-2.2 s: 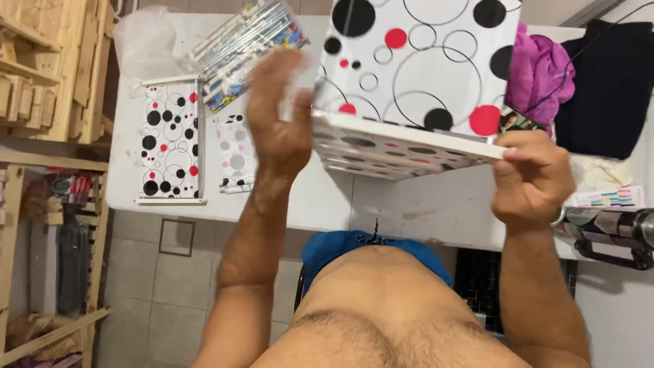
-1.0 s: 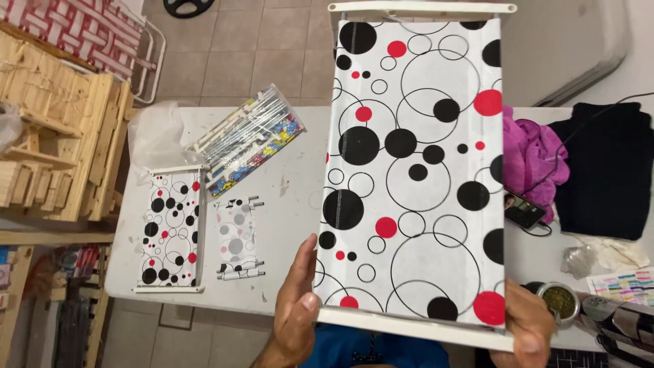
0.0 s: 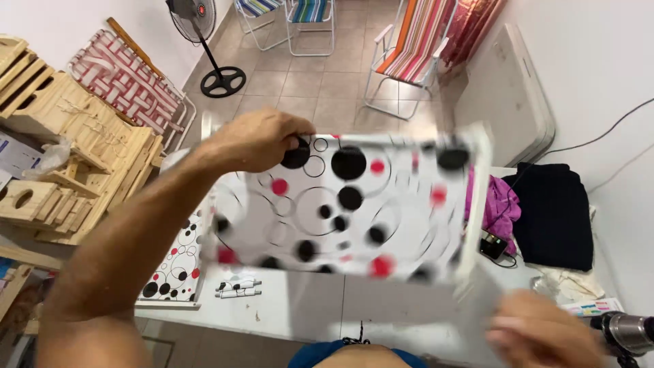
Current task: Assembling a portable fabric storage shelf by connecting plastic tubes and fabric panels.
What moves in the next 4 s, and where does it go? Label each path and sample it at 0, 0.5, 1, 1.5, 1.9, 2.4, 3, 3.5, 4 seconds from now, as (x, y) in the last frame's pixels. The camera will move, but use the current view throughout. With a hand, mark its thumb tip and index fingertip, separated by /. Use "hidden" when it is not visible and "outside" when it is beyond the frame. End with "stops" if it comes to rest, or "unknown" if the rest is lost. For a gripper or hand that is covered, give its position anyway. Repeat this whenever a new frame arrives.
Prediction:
polka-dot fabric shelf unit: (342, 204) (337, 187) (386, 176) (378, 179) (373, 186) (366, 200) (341, 227) stops
small polka-dot side panel with rods: (237, 283) (237, 283) (237, 283) (237, 283) (237, 283) (237, 283) (237, 283) (237, 283) (241, 252)
left hand: (293, 140)/(308, 144) (404, 91)/(414, 89) (330, 239)/(336, 222) (303, 231)/(312, 210) (300, 232)/(306, 210) (279, 272)/(289, 253) outside (274, 361)/(265, 361) (244, 276)/(247, 276)
right hand: (483, 325)/(495, 309) (395, 293)/(391, 282) (451, 271)/(433, 256) (449, 253)/(427, 255) (448, 244)/(427, 240) (474, 283)/(439, 241) (378, 347)/(377, 321) (362, 346)/(363, 321) (362, 366)/(375, 344)

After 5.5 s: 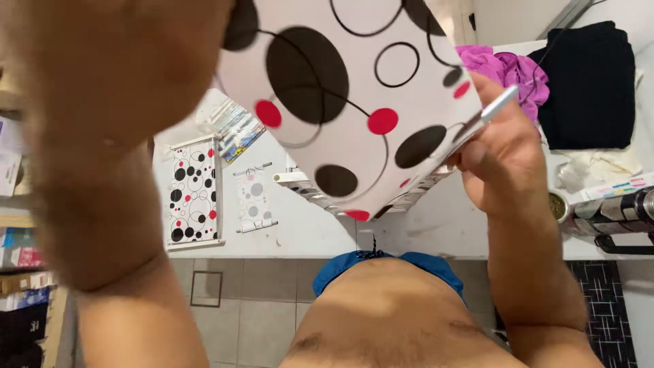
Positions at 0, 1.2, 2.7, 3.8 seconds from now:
small polka-dot side panel with rods: (353, 102) (361, 127) (378, 150) (365, 150)
left hand: outside/(72, 49) (244, 122)/(199, 76) (258, 160)/(229, 141) (251, 168)/(204, 150)
right hand: (466, 152)/(459, 81) (495, 111)/(554, 73) unknown

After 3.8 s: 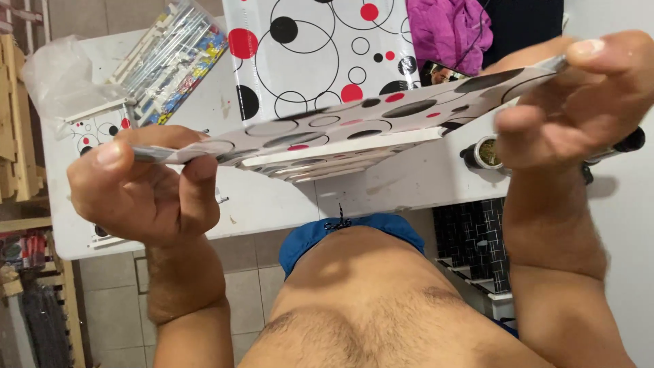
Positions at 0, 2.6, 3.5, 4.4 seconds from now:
polka-dot fabric shelf unit: (322, 77) (322, 77) (322, 77) (333, 62)
small polka-dot side panel with rods: (347, 125) (371, 151) (363, 120) outside
left hand: (200, 163)/(121, 149) (124, 109)/(168, 74) (181, 28)/(200, 31) (318, 2)/(331, 8)
right hand: (513, 103)/(575, 60) (559, 106)/(537, 136) (624, 167)/(613, 105) (493, 200)/(497, 190)

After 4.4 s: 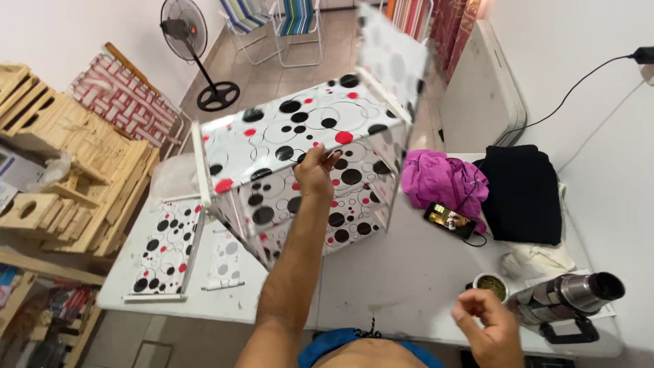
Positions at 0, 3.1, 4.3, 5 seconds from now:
polka-dot fabric shelf unit: (307, 169) (353, 173) stops
small polka-dot side panel with rods: (225, 259) (351, 113) (387, 196) (411, 217)
left hand: (321, 145)/(328, 149) (252, 57)/(227, 77) (273, 173)/(256, 143) (267, 192)/(249, 168)
right hand: (455, 309)/(460, 300) (410, 132)/(449, 90) unknown

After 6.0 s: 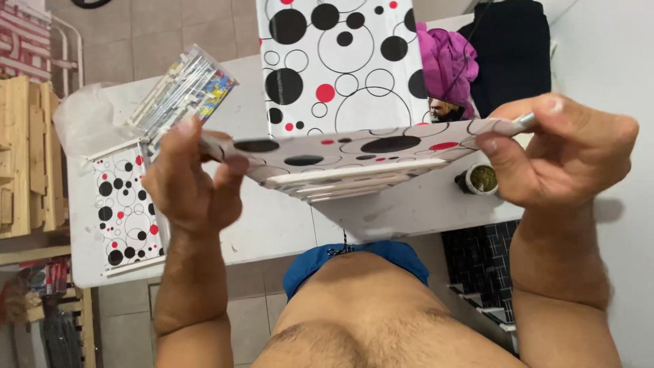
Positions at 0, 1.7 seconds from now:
small polka-dot side panel with rods: (353, 150) (271, 176)
polka-dot shelf tier with white end bars: (126, 210) (146, 209)
left hand: (235, 164)/(194, 124) (180, 258)/(172, 254)

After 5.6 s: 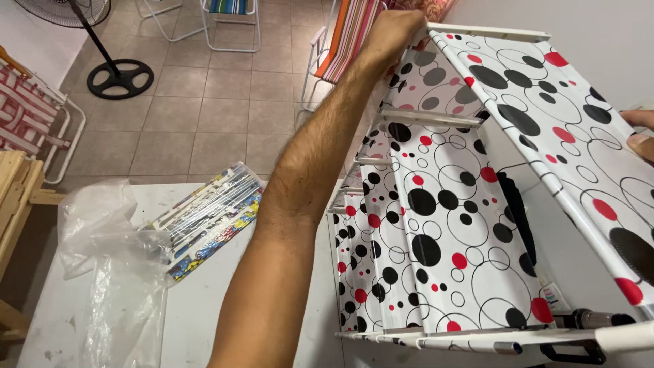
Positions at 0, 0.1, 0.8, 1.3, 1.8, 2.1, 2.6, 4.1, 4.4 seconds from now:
small polka-dot side panel with rods: (431, 82) (432, 84) (444, 133) (444, 133) (444, 133) (444, 133) (444, 133) hidden hidden
small polka-dot side panel with rods: (501, 342) (501, 342) outside outside outside outside (537, 367) (376, 314) (370, 315)
polka-dot shelf tier with white end bars: hidden (558, 151) (566, 217) (628, 254) (618, 248) (621, 237) (635, 237) (466, 218) (458, 230)
left hand: (420, 22)/(423, 38) (425, 17)/(417, 39) (511, 353)/(513, 325) (492, 338)/(491, 323) (493, 345)/(488, 332) (493, 346)/(485, 341) (490, 339)/(485, 337) outside/(497, 354) outside

